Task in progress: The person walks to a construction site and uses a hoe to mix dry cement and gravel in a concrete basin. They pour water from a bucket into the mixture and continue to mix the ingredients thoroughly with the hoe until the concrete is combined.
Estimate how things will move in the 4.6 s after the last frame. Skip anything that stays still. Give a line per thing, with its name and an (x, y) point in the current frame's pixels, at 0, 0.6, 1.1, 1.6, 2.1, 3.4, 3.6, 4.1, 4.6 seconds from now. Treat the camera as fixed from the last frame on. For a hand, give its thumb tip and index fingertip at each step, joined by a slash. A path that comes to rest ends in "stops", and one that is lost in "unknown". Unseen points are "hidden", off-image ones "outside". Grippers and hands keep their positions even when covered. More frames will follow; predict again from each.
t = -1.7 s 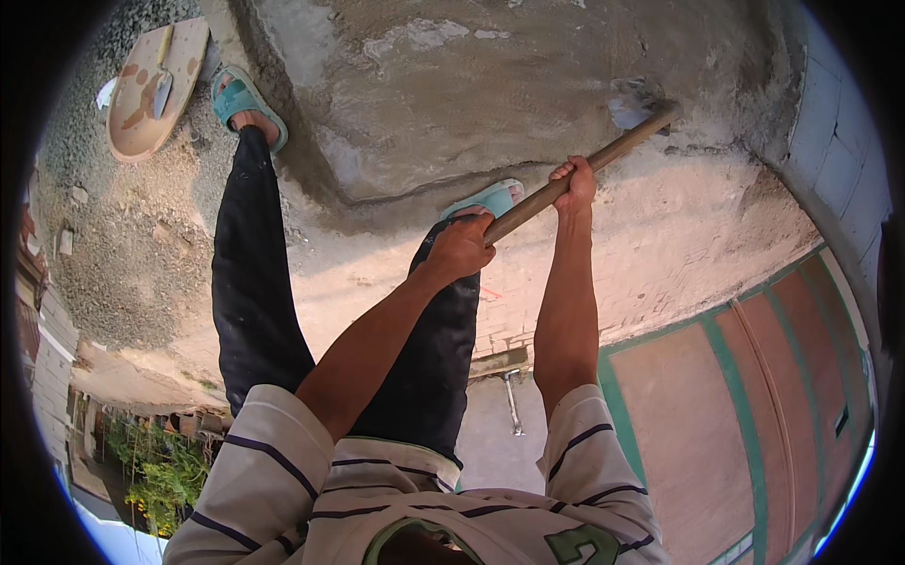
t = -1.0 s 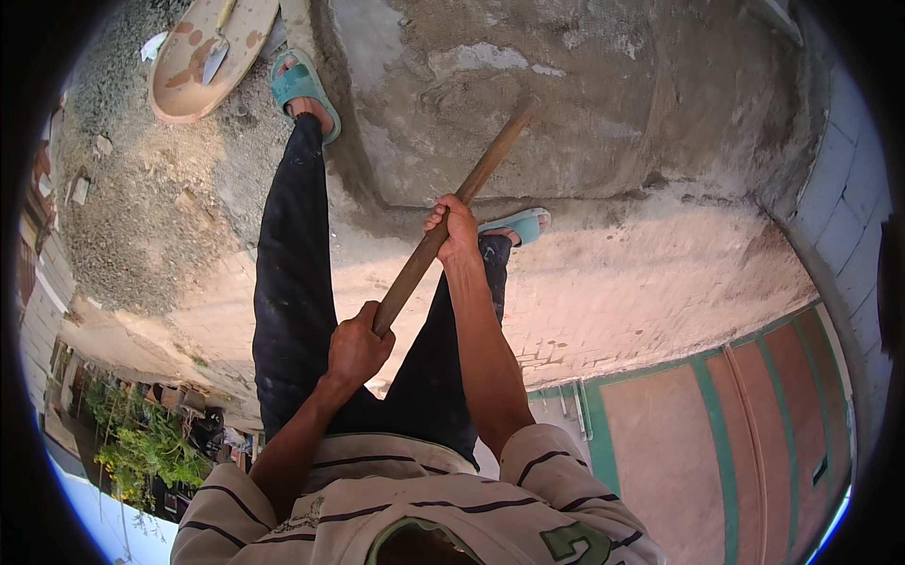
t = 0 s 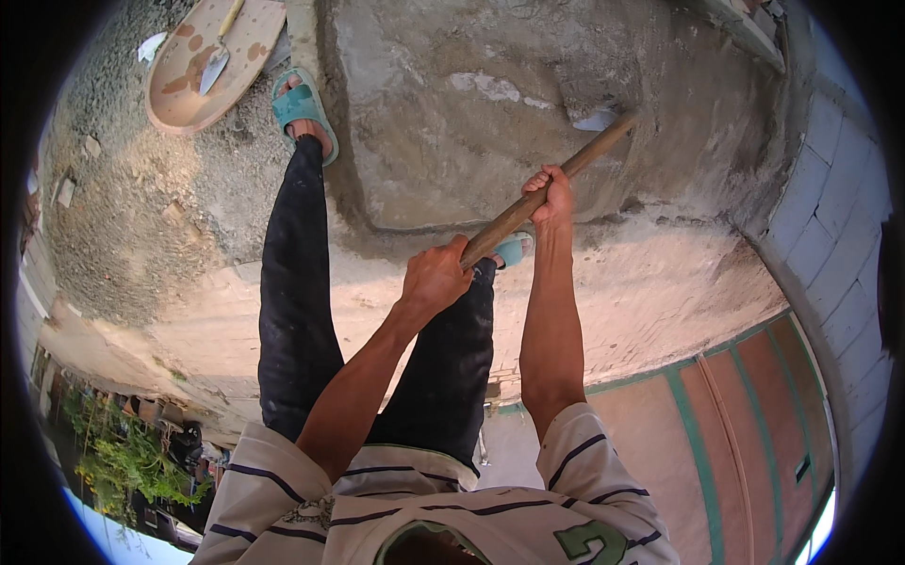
wooden-handled hoe: (573, 167) (490, 192) (442, 237) (543, 258) (453, 271) (585, 247) (657, 228) (594, 111) (649, 57)
left hand: (464, 271)/(457, 252) (387, 331)/(380, 316) (378, 368)/(369, 358) (435, 352)/(427, 338) (387, 382)/(378, 370) (464, 317)/(462, 300) (537, 261)/(537, 242) (487, 164)/(480, 151) (509, 99)/(512, 85)
right hand: (541, 165)/(545, 175) (455, 201)/(459, 208) (412, 251)/(416, 256) (510, 259)/(511, 266) (426, 279)/(429, 284) (553, 241)/(552, 249) (626, 210)/(626, 218) (560, 102)/(564, 107) (616, 50)/(618, 53)

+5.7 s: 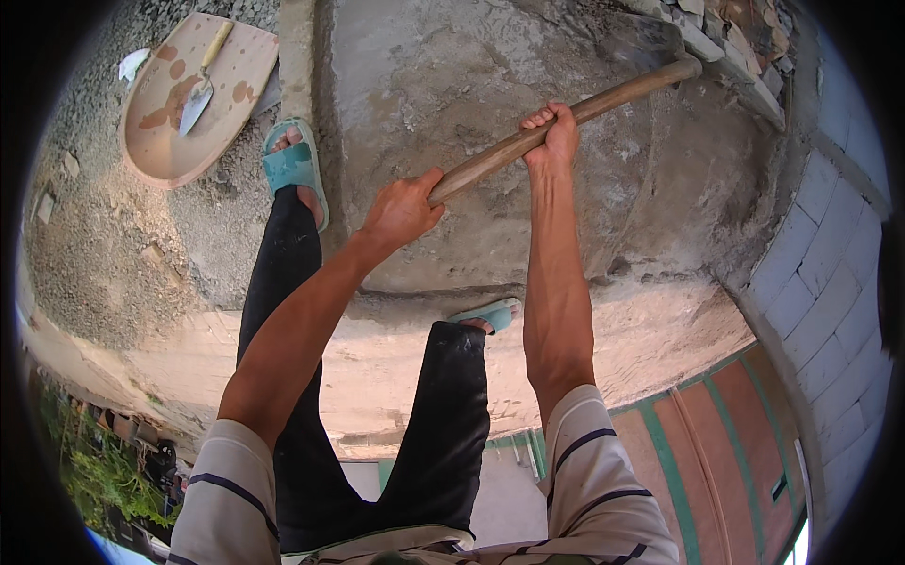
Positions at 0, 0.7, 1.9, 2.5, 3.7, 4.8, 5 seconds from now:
wooden-handled hoe: (594, 107) (509, 96) (436, 140) (483, 132) (507, 323) (567, 289) (635, 286)
left hand: (442, 205)/(441, 183) (329, 277)/(323, 243) (287, 304)/(284, 281) (354, 315)/(345, 295) (427, 434)/(418, 423) (453, 386)/(450, 372) (527, 351)/(524, 335)
right hand: (553, 102)/(556, 108) (456, 95)/(464, 106) (399, 139)/(404, 144) (439, 141)/(446, 149) (477, 331)/(480, 336) (537, 298)/(539, 303) (608, 275)/(609, 282)

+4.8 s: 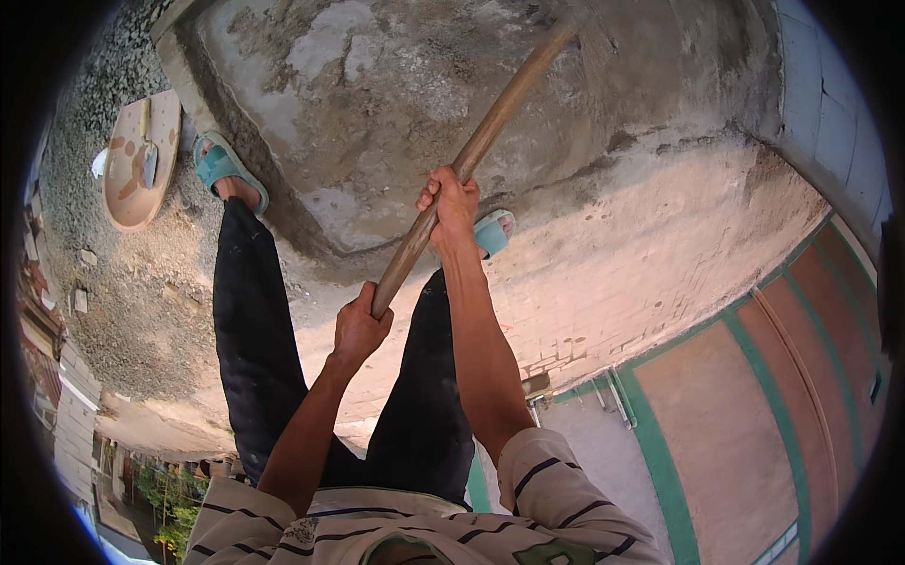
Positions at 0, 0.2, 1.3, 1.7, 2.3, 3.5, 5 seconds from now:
wooden-handled hoe: (478, 145) (576, 110) (475, 105) (303, 143) (329, 163) (306, 194) (424, 239)
left hand: (388, 306)/(378, 291) (468, 241)/(458, 223) (380, 250)/(369, 238) (235, 324)/(225, 308) (249, 319)/(245, 311) (314, 374)/(301, 367) (378, 393)/(368, 391)
right hand: (437, 167)/(445, 173) (540, 115)/(545, 122) (452, 111)/(456, 116) (275, 163)/(282, 167) (327, 178)/(332, 183) (294, 227)/(302, 228) (390, 270)/(394, 275)

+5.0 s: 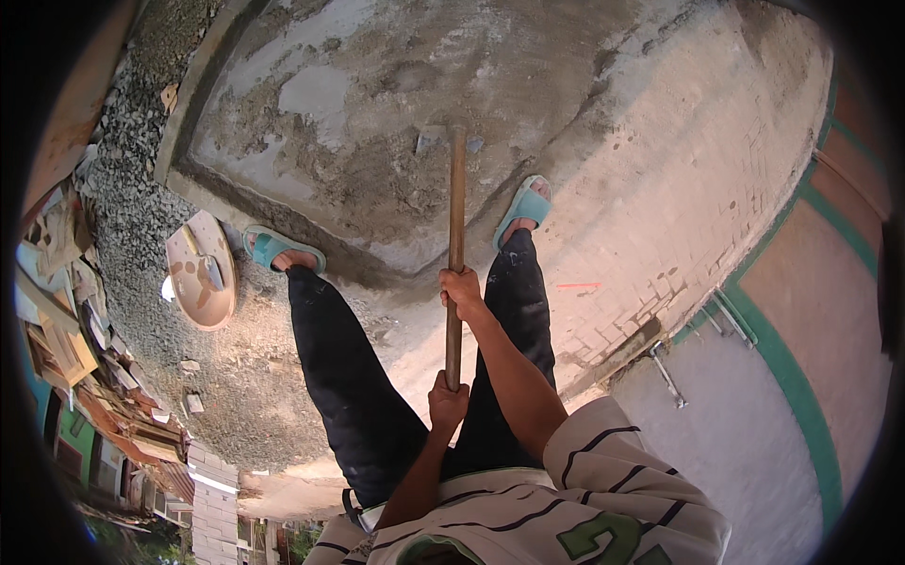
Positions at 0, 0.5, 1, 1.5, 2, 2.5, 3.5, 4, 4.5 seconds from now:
wooden-handled hoe: (457, 233) (554, 175) (493, 201) (494, 130) (364, 247) (367, 174) (323, 225) (386, 211) (436, 268)
left hand: (465, 383)/(455, 384) (498, 327)/(487, 320) (459, 337)/(449, 335) (458, 302)/(444, 294) (361, 393)/(357, 391) (369, 351)/(362, 348) (383, 373)/(374, 371) (432, 387)/(420, 385) (455, 414)/(443, 411)
right hand: (440, 271)/(446, 274) (522, 206)/(527, 209) (470, 219)/(474, 221) (466, 162)/(473, 166) (353, 272)/(360, 272) (364, 205)/(370, 208) (335, 256)/(339, 257) (385, 263)/(393, 265) (424, 301)/(429, 303)

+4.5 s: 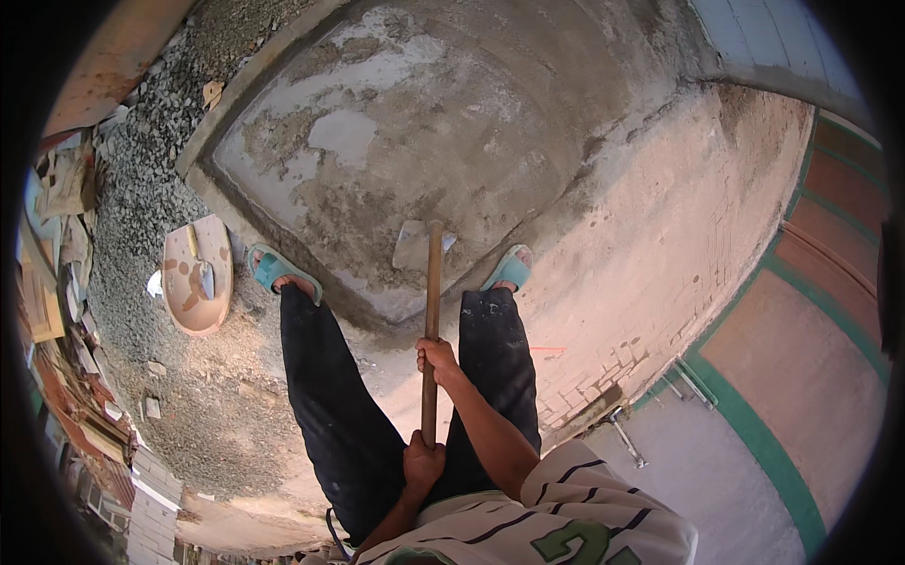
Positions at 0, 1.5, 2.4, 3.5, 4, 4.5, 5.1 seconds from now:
wooden-handled hoe: (433, 311) (479, 276) (485, 254) (507, 228) (534, 248) (561, 243) (537, 119)
left hand: (438, 443)/(426, 440) (446, 379)/(429, 373) (464, 319)/(448, 297) (493, 299)/(478, 283) (570, 315)/(552, 308) (640, 375)/(614, 366) (608, 285)/(601, 284)
right hand: (417, 340)/(422, 342) (500, 290)/(491, 286) (515, 360)/(521, 364) (604, 309)/(602, 303) (574, 235)/(568, 232) (544, 241)/(548, 252) (537, 144)/(543, 146)

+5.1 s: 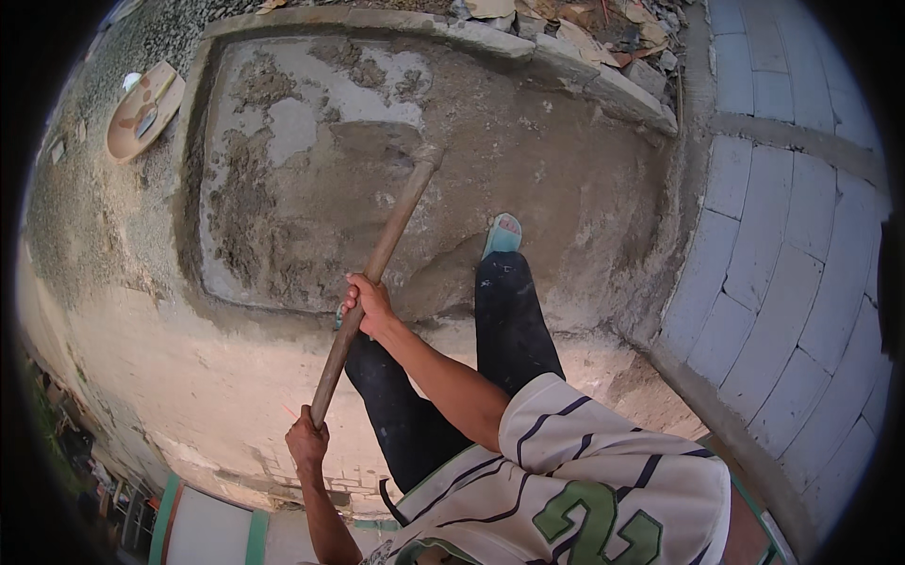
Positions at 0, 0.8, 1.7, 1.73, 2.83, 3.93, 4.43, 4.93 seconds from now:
wooden-handled hoe: (382, 254) (611, 145) (502, 117) (498, 118) (587, 167) (481, 176) (508, 209) (434, 277)
left hand: (322, 422)/(314, 416) (582, 103)/(583, 104) (442, 94)/(447, 92) (435, 99)/(439, 96) (545, 168)/(546, 166) (379, 299)/(378, 285) (478, 292)/(476, 285) (330, 383)/(331, 382)
right hand: (352, 274)/(357, 280) (615, 149)/(614, 153) (504, 112)/(506, 116) (499, 113)/(502, 116) (591, 161)/(593, 165) (459, 174)/(462, 179) (501, 194)/(503, 197) (410, 279)/(416, 286)

